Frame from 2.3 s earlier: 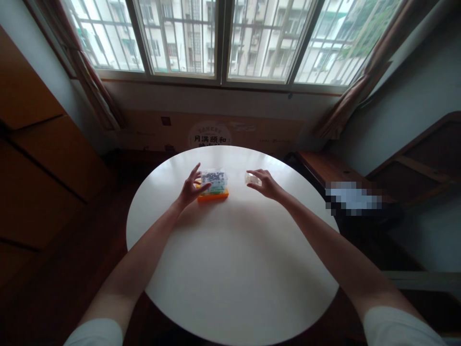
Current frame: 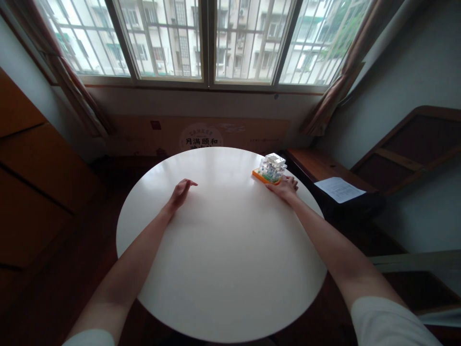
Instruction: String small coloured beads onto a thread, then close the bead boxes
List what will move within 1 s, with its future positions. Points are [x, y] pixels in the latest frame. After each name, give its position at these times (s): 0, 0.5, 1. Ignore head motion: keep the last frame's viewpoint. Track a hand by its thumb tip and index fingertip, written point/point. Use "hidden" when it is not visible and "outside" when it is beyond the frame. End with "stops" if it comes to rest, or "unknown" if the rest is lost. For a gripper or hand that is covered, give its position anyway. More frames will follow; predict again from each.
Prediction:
small clear box of pale beads: [274, 161] [286, 159] [284, 160]
clear box of coloured beads: [272, 170] [282, 169] [281, 170]
orange bead box: [267, 178] [278, 177] [276, 179]
left hand: [189, 181]/[197, 186] [193, 183]/[199, 190] [204, 193]/[204, 185]
right hand: [265, 184]/[279, 178] [274, 182]/[290, 178] [282, 179]/[298, 170]

